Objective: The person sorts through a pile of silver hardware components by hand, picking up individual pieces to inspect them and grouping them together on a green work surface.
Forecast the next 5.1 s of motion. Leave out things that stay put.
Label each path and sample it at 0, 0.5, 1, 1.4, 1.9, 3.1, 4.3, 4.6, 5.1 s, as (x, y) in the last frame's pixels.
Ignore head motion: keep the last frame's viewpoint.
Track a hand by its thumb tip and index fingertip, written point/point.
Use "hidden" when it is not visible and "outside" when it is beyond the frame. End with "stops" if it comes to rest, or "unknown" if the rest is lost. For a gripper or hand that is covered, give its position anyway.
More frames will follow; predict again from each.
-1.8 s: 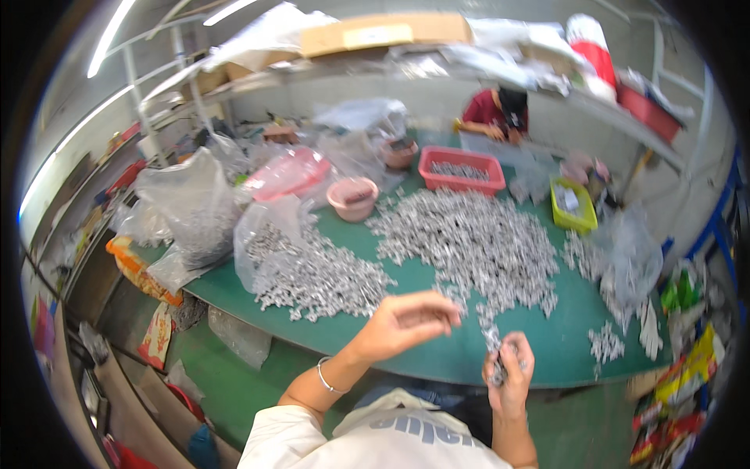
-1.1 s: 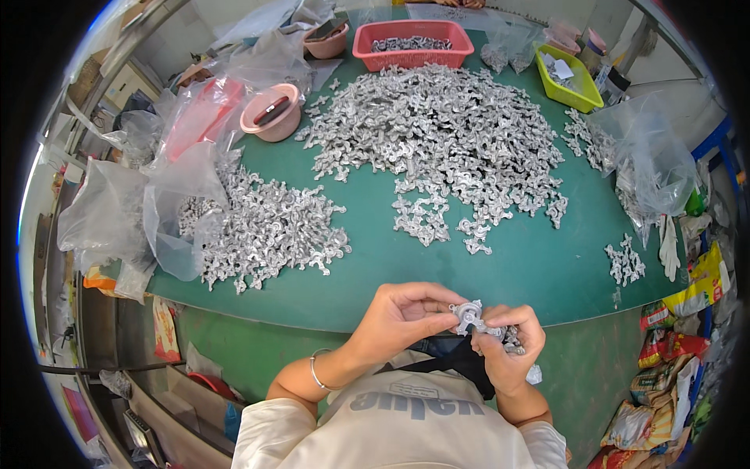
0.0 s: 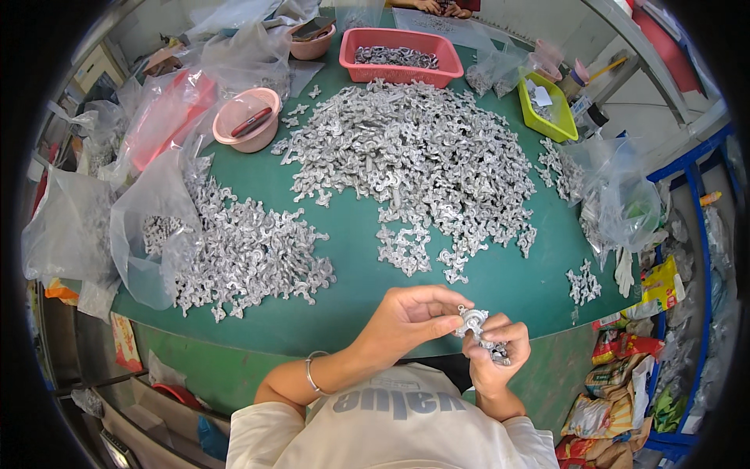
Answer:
bunch of silver metal parts: (497, 352) (506, 350) (511, 348) (516, 348) (506, 299) (487, 308) (506, 321) stops
silver metal part: (471, 320) (483, 316) (490, 314) (492, 313) hidden hidden hidden hidden hidden
silver metal part: (454, 265) (454, 265) (454, 265) (454, 265) (454, 265) (443, 283) (479, 310) stops
left hand: (455, 321)/(468, 304) (468, 314)/(484, 299) (475, 314)/(490, 297) (477, 314)/(492, 298) (423, 289)/(427, 277) (435, 295)/(441, 274) (468, 301)/(472, 305) stops
right hand: (463, 348)/(489, 338) (467, 356)/(498, 338) (471, 349)/(501, 336) (484, 353)/(505, 334) (523, 270)/(513, 284) (483, 284)/(473, 283) (500, 299)/(497, 312) (506, 300)/(495, 310) (510, 299)/(495, 311)

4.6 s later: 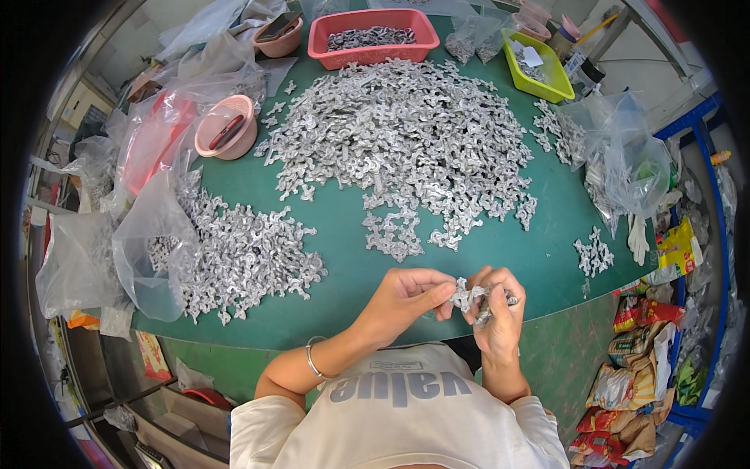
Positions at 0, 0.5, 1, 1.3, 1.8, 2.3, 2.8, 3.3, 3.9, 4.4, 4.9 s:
smartphone in red case: (226, 131) (226, 131) (226, 131) (226, 131) (226, 131) (226, 131) (226, 131) (232, 130) (198, 111) (323, 158) (404, 267)
bunch of silver metal parts: (495, 307) (493, 310) (492, 311) (495, 309) (497, 306) (494, 306) (488, 290) (474, 292) (468, 286) (427, 273) (455, 272)
left hand: (450, 289)/(459, 290) (449, 291)/(459, 292) (447, 293)/(457, 290) (447, 302)/(450, 280) (443, 299)/(444, 278) (448, 305)/(452, 288) (297, 193)/(290, 177) (227, 140)/(224, 138) (170, 115)/(168, 120) (276, 212)/(290, 187) (330, 265)/(413, 261)
right hand: (493, 285)/(484, 295) (497, 284)/(484, 297) (495, 282)/(482, 296) (487, 288)/(481, 297) (487, 297)/(480, 289) (496, 285)/(485, 290) (504, 254)/(494, 266) (485, 258)/(478, 268) (485, 247)/(474, 266) (435, 249)/(415, 225) (447, 248)/(433, 243)

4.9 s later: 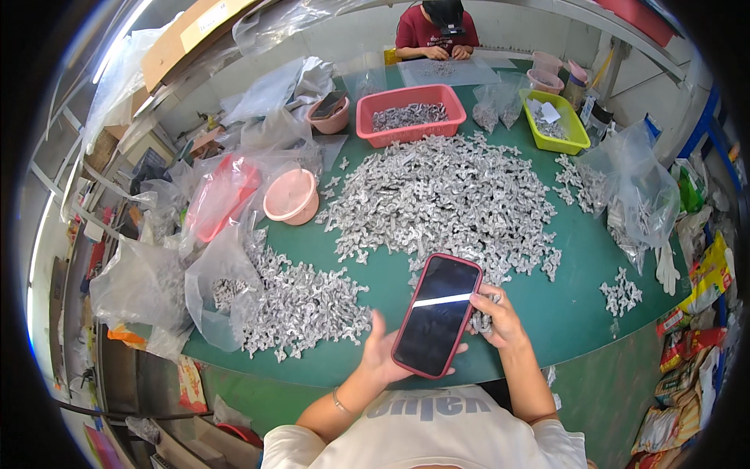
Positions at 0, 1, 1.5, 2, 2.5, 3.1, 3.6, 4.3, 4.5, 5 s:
smartphone in red case: (437, 314) (411, 303) (407, 298) (376, 283) (265, 210) (274, 198) (282, 202) (283, 198) (291, 203) (291, 203)
bunch of silver metal parts: (480, 318) (487, 324) (485, 324) (487, 323) (490, 321) (485, 321) (490, 313) (569, 356) (576, 386) hidden
left hand: (377, 310)/(445, 310) (356, 289)/(432, 279) (352, 283)/(426, 274) (340, 262)/(388, 257) (270, 199)/(273, 205) (296, 197)/(286, 193) (293, 194)/(286, 199) (280, 182)/(271, 180) (288, 179)/(277, 171) (427, 315)/(432, 290)
right hand: (473, 298)/(462, 295) (486, 304)/(470, 297) (484, 306)/(469, 301) (487, 304)/(472, 300) (492, 300)/(478, 299) (484, 300)/(472, 300) (494, 293)/(481, 295) (581, 341)/(579, 331) (588, 374)/(586, 371) (566, 375)/(579, 372)

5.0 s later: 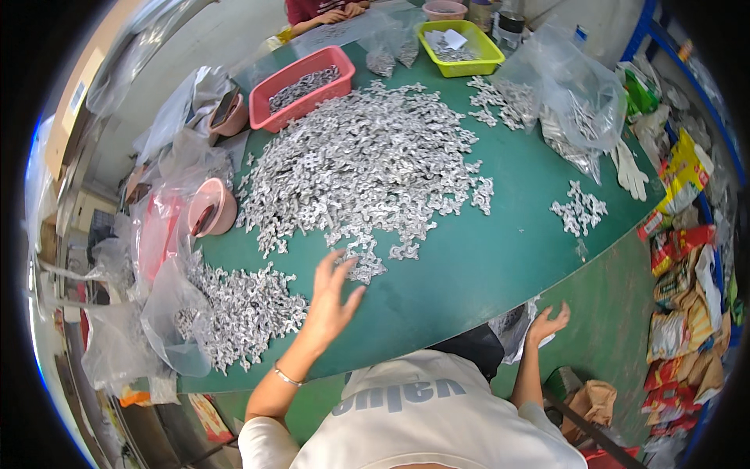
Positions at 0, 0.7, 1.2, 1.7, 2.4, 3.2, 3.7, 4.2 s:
silver metal part: hidden (433, 230) (406, 254) (408, 276) (414, 277) (428, 290) (430, 299) (451, 307)
left hand: (359, 286)/(354, 259) (397, 293)/(393, 265) (400, 273)/(395, 245) (395, 284)/(397, 272) (390, 282)/(402, 291) (420, 321)/(420, 309) (424, 331)/(427, 317) (440, 341)/(443, 327)
right hand: (549, 309)/(562, 303) (435, 232)/(439, 228) (418, 264)/(419, 245) (421, 274)/(422, 266) (432, 257)/(432, 274) (436, 256)/(439, 279) (434, 262)/(437, 285) (455, 268)/(461, 292)

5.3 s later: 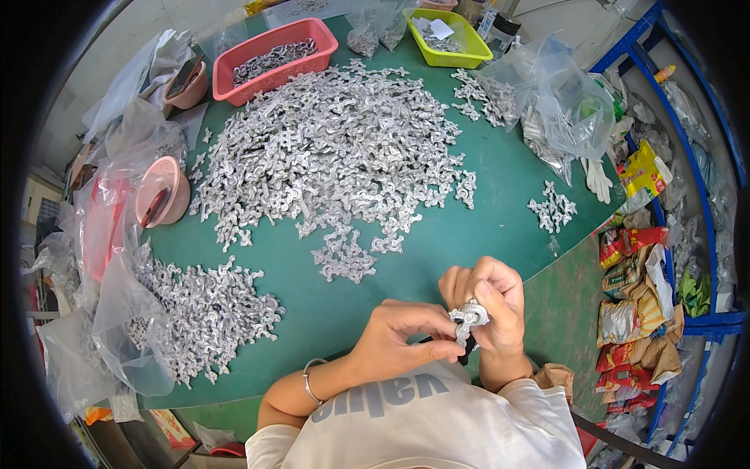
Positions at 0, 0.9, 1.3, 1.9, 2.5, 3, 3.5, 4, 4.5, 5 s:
silver metal part: (468, 318) (455, 308) (457, 322) (456, 327) (453, 321) (447, 314) (440, 252) (433, 259) (455, 281) (444, 282)
silver metal part: (388, 244) (388, 244) (388, 244) (388, 244) (388, 244) (388, 244) (388, 244) (394, 260) (406, 276) (390, 276)
left hand: (458, 348)/(457, 337) (428, 318)/(434, 324) (436, 319)/(463, 343) (429, 308)/(464, 344) (423, 300)/(455, 338) (422, 290)/(447, 330) (383, 264)/(371, 244) (393, 274)/(385, 252) (405, 298)/(400, 264) (387, 297)/(383, 261)
right hand: (480, 284)/(477, 301) (480, 286)/(469, 295) (465, 288)/(462, 303) (457, 290)/(460, 309) (456, 282)/(457, 305) (457, 282)/(453, 297) (459, 229)/(449, 241) (409, 256)/(405, 244) (421, 282)/(425, 267) (410, 285)/(415, 266)

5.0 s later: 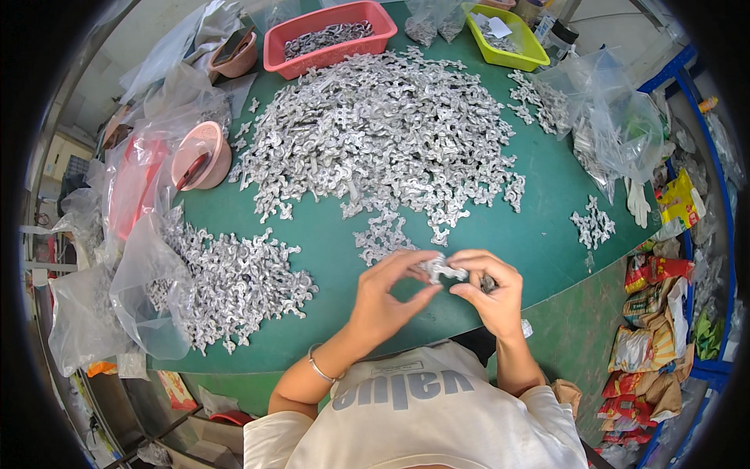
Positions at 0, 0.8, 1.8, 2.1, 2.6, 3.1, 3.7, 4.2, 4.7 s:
silver metal part: (441, 270) (302, 244) stops
silver metal part: (441, 231) (442, 270) (453, 290) (441, 285) (360, 287) (303, 286) stops
silver metal part: hidden hidden hidden hidden (410, 251) (431, 275) (440, 289) (446, 293) (450, 295)
left hand: (429, 289)/(431, 253) (428, 280)/(436, 254) (432, 290)/(433, 284) (415, 288)/(416, 280) (316, 277)/(317, 264) (414, 289)/(417, 270) (414, 292)/(422, 295) (421, 299)/(433, 311) (429, 308)/(441, 315)
right hand: (453, 281)/(460, 263) (457, 267)/(456, 271) (474, 277)/(467, 281) (462, 270)/(458, 272) (423, 255)/(425, 246) (447, 269)/(446, 275) (455, 274)/(451, 279) (465, 266)/(458, 285) (470, 263)/(461, 286)

